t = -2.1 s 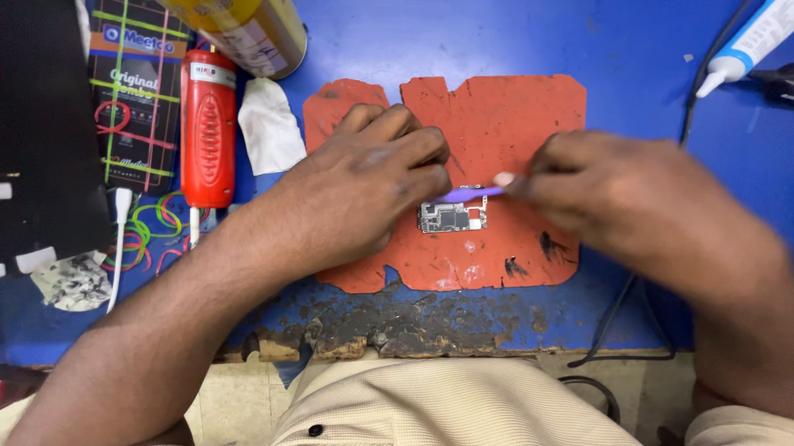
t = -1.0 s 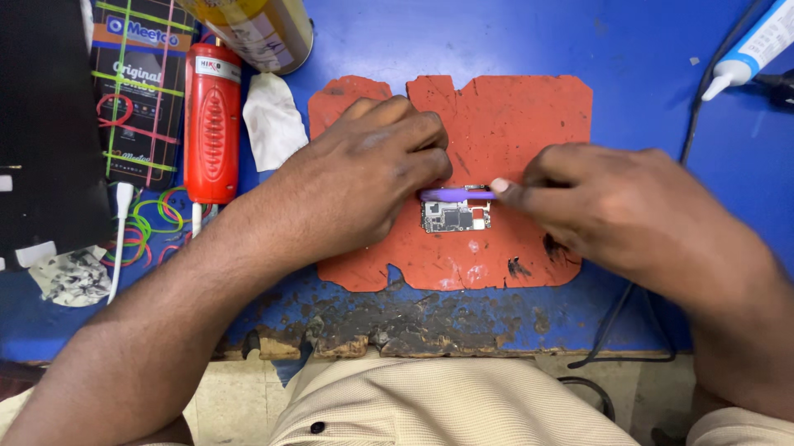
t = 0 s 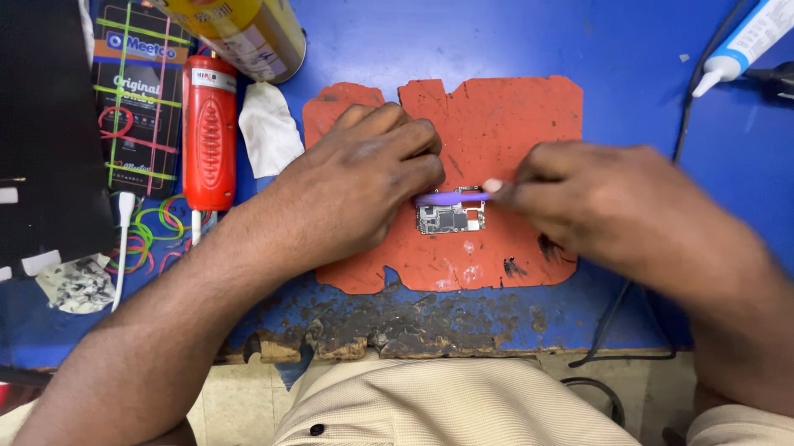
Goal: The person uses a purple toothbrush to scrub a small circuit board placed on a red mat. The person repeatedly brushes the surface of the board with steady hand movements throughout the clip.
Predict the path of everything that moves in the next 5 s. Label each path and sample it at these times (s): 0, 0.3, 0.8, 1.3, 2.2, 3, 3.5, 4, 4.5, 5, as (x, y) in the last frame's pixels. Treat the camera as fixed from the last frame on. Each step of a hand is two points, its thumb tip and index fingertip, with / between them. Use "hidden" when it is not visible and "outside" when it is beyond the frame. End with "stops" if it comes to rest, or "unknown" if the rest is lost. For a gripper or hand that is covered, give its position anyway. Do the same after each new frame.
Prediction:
purple toothbrush: (474, 197) (471, 196) (465, 209) (484, 192) (481, 186) (476, 193) (479, 193) (487, 201) (458, 215) (492, 183)
right hand: (530, 218)/(512, 196) (540, 217)/(509, 195) (548, 219)/(502, 200) (525, 211)/(507, 198) (523, 207)/(500, 191) (539, 214)/(508, 193) (538, 208)/(497, 186) (538, 220)/(509, 206) (537, 219)/(501, 205) (522, 199)/(514, 188)

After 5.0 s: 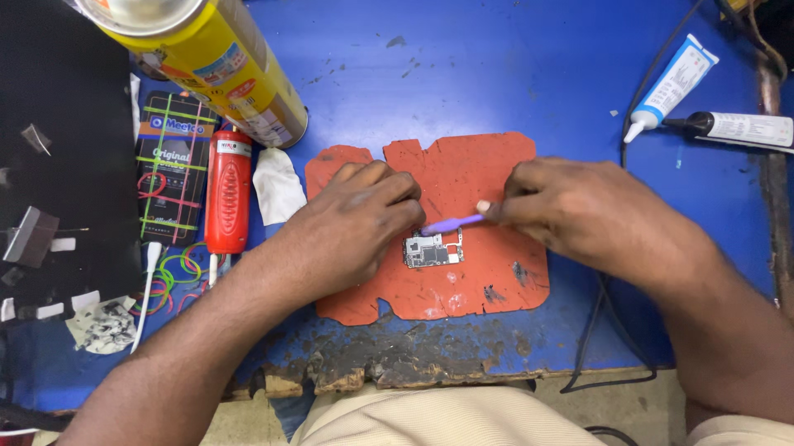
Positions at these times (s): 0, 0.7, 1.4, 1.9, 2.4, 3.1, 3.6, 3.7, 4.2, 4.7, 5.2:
purple toothbrush: (468, 221) (451, 229) (439, 236) (457, 231) (458, 228) (462, 226) (454, 230) (463, 228) (459, 236) (450, 261) (479, 245)
right hand: (495, 232)/(487, 224) (513, 241)/(472, 225) (507, 245)/(477, 234) (502, 244)/(474, 232) (500, 242)/(482, 231) (504, 244)/(486, 227) (516, 249)/(479, 231) (504, 246)/(487, 235) (511, 254)/(487, 236) (520, 263)/(483, 250) (530, 253)/(508, 244)

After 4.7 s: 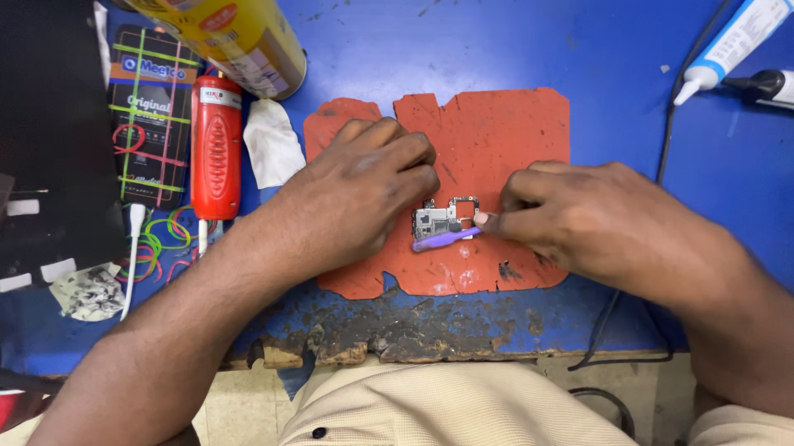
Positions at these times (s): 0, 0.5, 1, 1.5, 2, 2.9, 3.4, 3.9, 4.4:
purple toothbrush: (464, 234) (496, 217) (488, 222) (453, 227) (484, 209) (479, 193) (465, 203) (479, 200) (461, 206)
right hand: (542, 240)/(501, 224) (553, 229)/(529, 218) (542, 234)/(523, 223) (530, 247)/(489, 220) (536, 227)/(516, 217) (545, 214)/(519, 196) (531, 223)/(500, 202) (520, 214)/(514, 209) (536, 226)/(504, 209)

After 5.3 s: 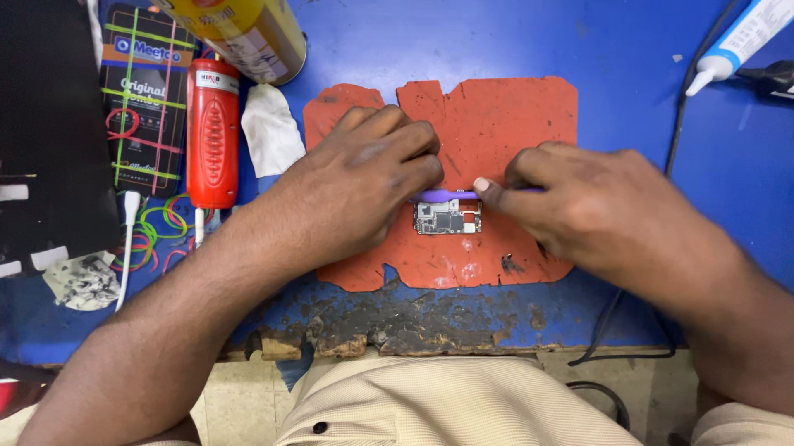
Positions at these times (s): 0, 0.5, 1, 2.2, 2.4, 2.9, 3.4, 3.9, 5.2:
purple toothbrush: (464, 196) (480, 193) (462, 210) (480, 202) (462, 215) (469, 195) (485, 194) (464, 218) (478, 198)
right hand: (547, 216)/(507, 192) (535, 213)/(522, 205) (540, 224)/(498, 206) (530, 226)/(509, 204) (536, 226)/(495, 203) (539, 215)/(509, 196) (536, 208)/(505, 189) (541, 223)/(497, 202) (532, 208)/(492, 188)

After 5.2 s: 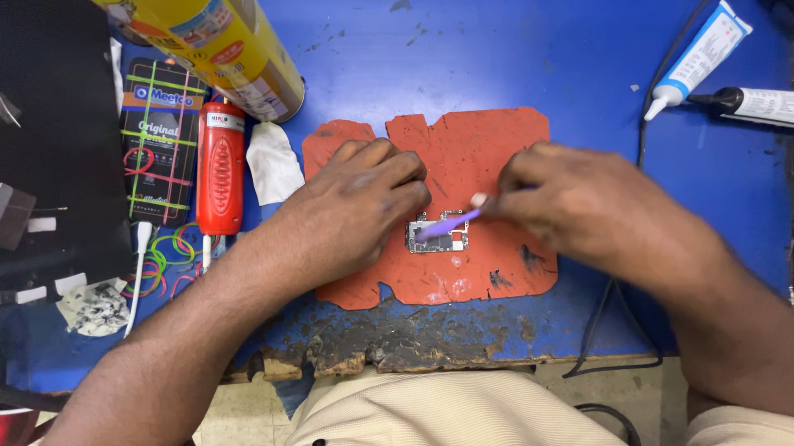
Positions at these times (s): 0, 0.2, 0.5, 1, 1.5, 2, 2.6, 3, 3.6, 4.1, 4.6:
purple toothbrush: (463, 218) (447, 230) (447, 229) (458, 217) (466, 213) (445, 232) (517, 171) (510, 149) (494, 198) (485, 199) (483, 199)
left hand: (393, 218)/(414, 203) (392, 221)/(412, 206) (396, 222)/(413, 205) (395, 216)/(415, 201) (394, 218)/(415, 202) (395, 220)/(413, 205) (391, 217)/(416, 200) (419, 266)/(423, 208) (427, 238)/(426, 219) (417, 268)/(428, 217) (414, 267)/(432, 220)
right hand: (513, 226)/(475, 209) (525, 237)/(482, 220) (522, 230)/(475, 217) (516, 229)/(480, 213) (519, 220)/(490, 209) (507, 232)/(470, 221) (549, 147)/(547, 145) (541, 138)/(547, 123) (527, 184)/(535, 161) (506, 183)/(510, 172) (509, 187)/(511, 175)

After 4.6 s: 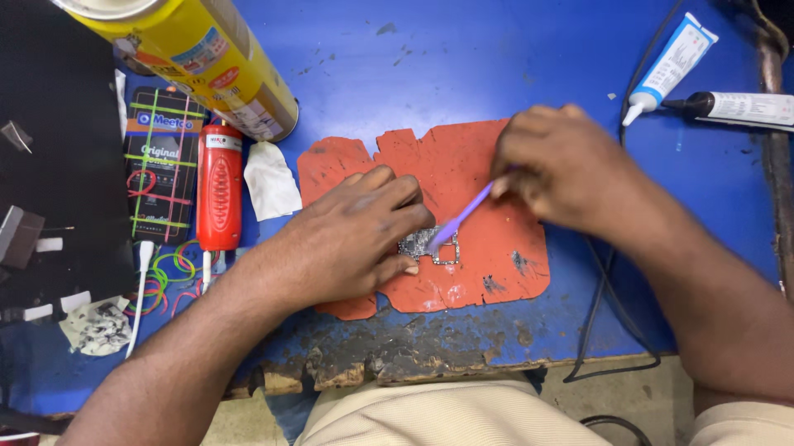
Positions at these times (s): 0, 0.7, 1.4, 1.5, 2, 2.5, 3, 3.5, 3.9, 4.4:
purple toothbrush: (471, 207) (459, 209) (446, 224) (453, 220) (449, 219) (458, 208) (436, 230) (450, 215) (434, 233) (453, 213)
left hand: (408, 275)/(423, 228) (421, 283)/(423, 227) (420, 274)/(412, 227) (420, 271)/(411, 227) (419, 271)/(412, 227) (419, 265)/(414, 228) (397, 241)/(411, 221) (389, 240)/(410, 228) (395, 236)/(412, 222) (389, 239)/(407, 224)
right hand: (496, 194)/(497, 183) (487, 197)/(488, 190) (486, 205)/(487, 198) (478, 215)/(480, 204) (496, 204)/(488, 204) (489, 202)/(487, 199) (498, 198)/(486, 201) (492, 203)/(487, 201) (491, 208)/(487, 208) (493, 206)/(488, 199)

